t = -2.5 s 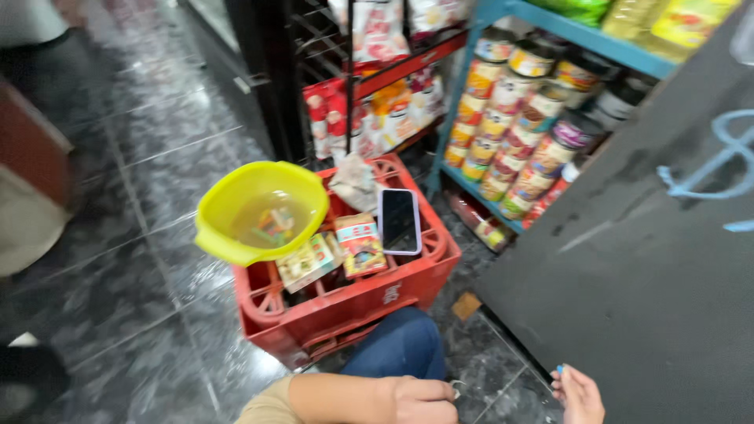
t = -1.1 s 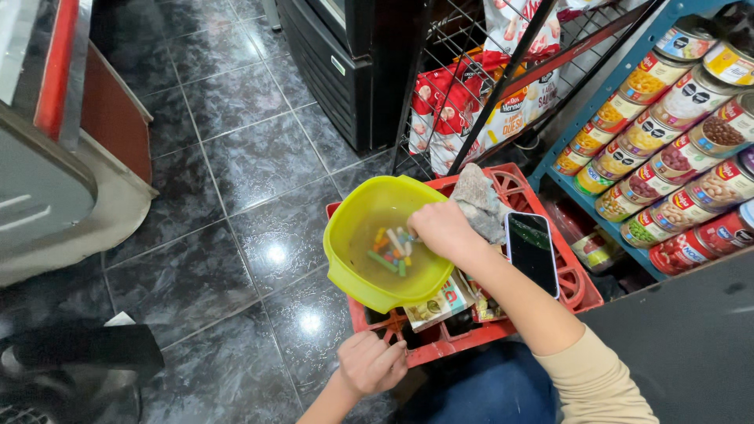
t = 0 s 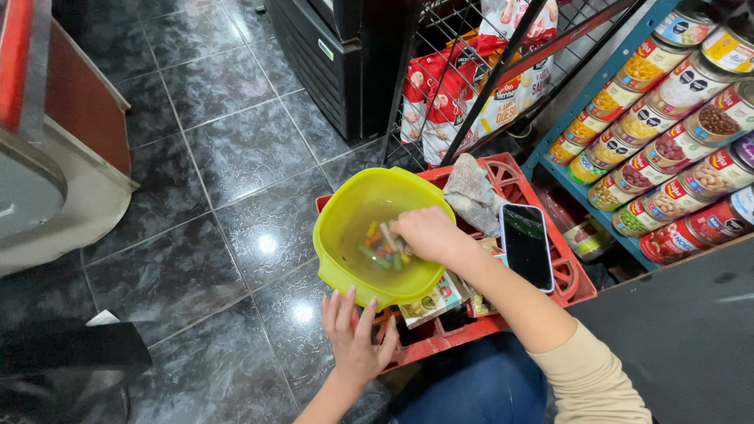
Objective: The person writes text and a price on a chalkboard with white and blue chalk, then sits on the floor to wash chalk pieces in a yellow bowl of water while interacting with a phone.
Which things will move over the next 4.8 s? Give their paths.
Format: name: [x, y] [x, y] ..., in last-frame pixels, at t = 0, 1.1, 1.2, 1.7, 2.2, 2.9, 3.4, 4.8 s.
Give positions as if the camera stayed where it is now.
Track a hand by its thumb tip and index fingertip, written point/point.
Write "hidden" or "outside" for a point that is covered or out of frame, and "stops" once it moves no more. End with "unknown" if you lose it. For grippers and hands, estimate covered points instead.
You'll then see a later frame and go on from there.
short white chalk piece: hidden [390, 262] [391, 263] [391, 271] [386, 259] [385, 256] [382, 254] [381, 235]
left hand: [392, 325]/[375, 309] [386, 322]/[370, 302] [387, 322]/[370, 302] [387, 322]/[370, 302] [388, 321]/[370, 300] [387, 322]/[371, 301] [388, 322]/[370, 301] [384, 253]/[381, 246]
right hand: [411, 256]/[402, 248] [397, 271]/[394, 263] [397, 271]/[394, 262] [398, 279]/[390, 271] [393, 267]/[386, 261] [391, 265]/[384, 261] [382, 261]/[390, 256] [386, 244]/[390, 248]

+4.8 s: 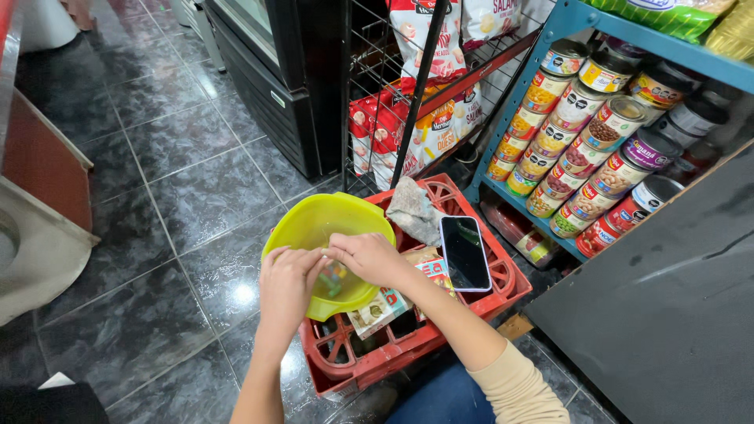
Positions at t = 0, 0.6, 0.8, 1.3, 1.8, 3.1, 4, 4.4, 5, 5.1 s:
short white chalk piece: [325, 251] [324, 252] [324, 253] [324, 253] [336, 252] [353, 256] [345, 259] stops
left hand: [330, 267]/[327, 262] [329, 268]/[327, 265] [330, 268]/[328, 266] [331, 270]/[328, 265] [320, 263]/[309, 246] [297, 264]/[303, 247] [299, 265]/[305, 248] [299, 266]/[305, 248] [291, 261]/[298, 277] [290, 262]/[296, 274]
right hand: [327, 257]/[335, 262] [327, 257]/[336, 263] [327, 258]/[334, 264] [330, 258]/[322, 253] [337, 251]/[346, 250] [362, 270]/[359, 263] [352, 269]/[351, 264] [355, 268]/[352, 260] [348, 264]/[347, 257] [348, 265]/[348, 257]

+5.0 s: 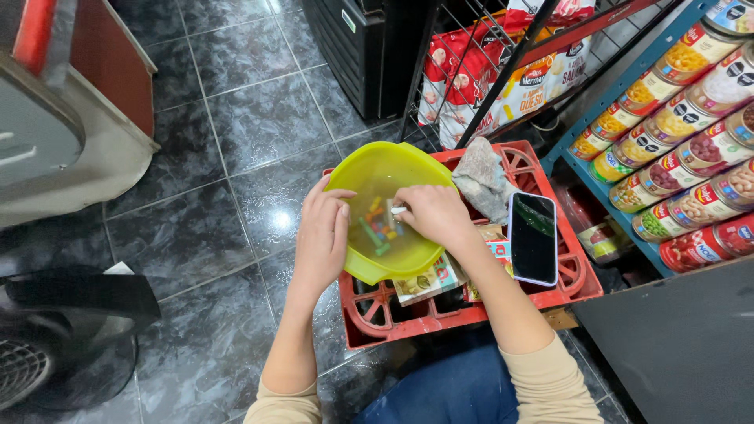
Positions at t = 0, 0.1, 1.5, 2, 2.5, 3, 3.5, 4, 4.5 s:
left hand: [344, 212]/[350, 230] [344, 213]/[348, 227] [375, 227]/[361, 240] [374, 230]/[371, 228] [374, 227]/[366, 240] [372, 227]/[369, 209] [381, 234]/[379, 204] [393, 240]/[390, 225] [389, 234]/[379, 226]
right hand: [401, 223]/[401, 215] [401, 224]/[402, 215] [407, 228]/[409, 220] [407, 227]/[409, 221] [406, 228]/[408, 221] [400, 218]/[400, 210] [397, 217]/[397, 202] [397, 227]/[394, 222] [413, 215]/[413, 200]

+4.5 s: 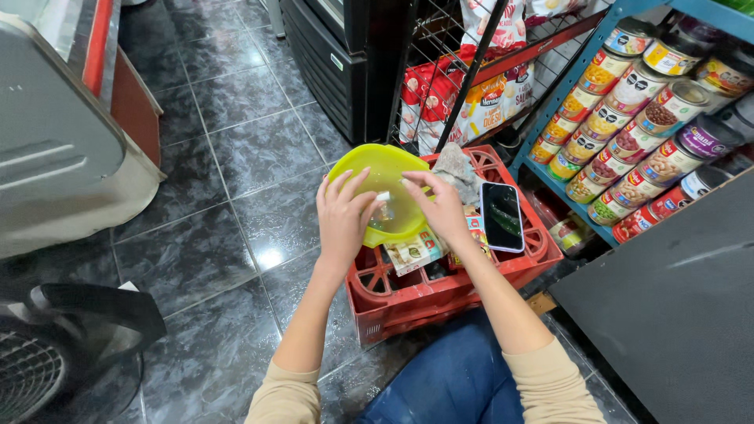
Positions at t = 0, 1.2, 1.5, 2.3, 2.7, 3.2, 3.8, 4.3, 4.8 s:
left hand: [385, 209]/[376, 204] [383, 208]/[378, 203] [382, 208]/[377, 202] [381, 199]/[377, 195] [377, 202]/[375, 201] [378, 201]/[377, 199] [383, 191]/[382, 190] [386, 195]/[381, 193] [381, 198]/[374, 195]
right hand: [403, 191]/[402, 181] [455, 176]/[452, 172] [455, 191]/[457, 159] [583, 371]/[569, 362] [590, 394]/[558, 363] [523, 369]/[477, 342] [631, 414]/[613, 400] [600, 405]/[586, 398] [599, 403]/[587, 397]

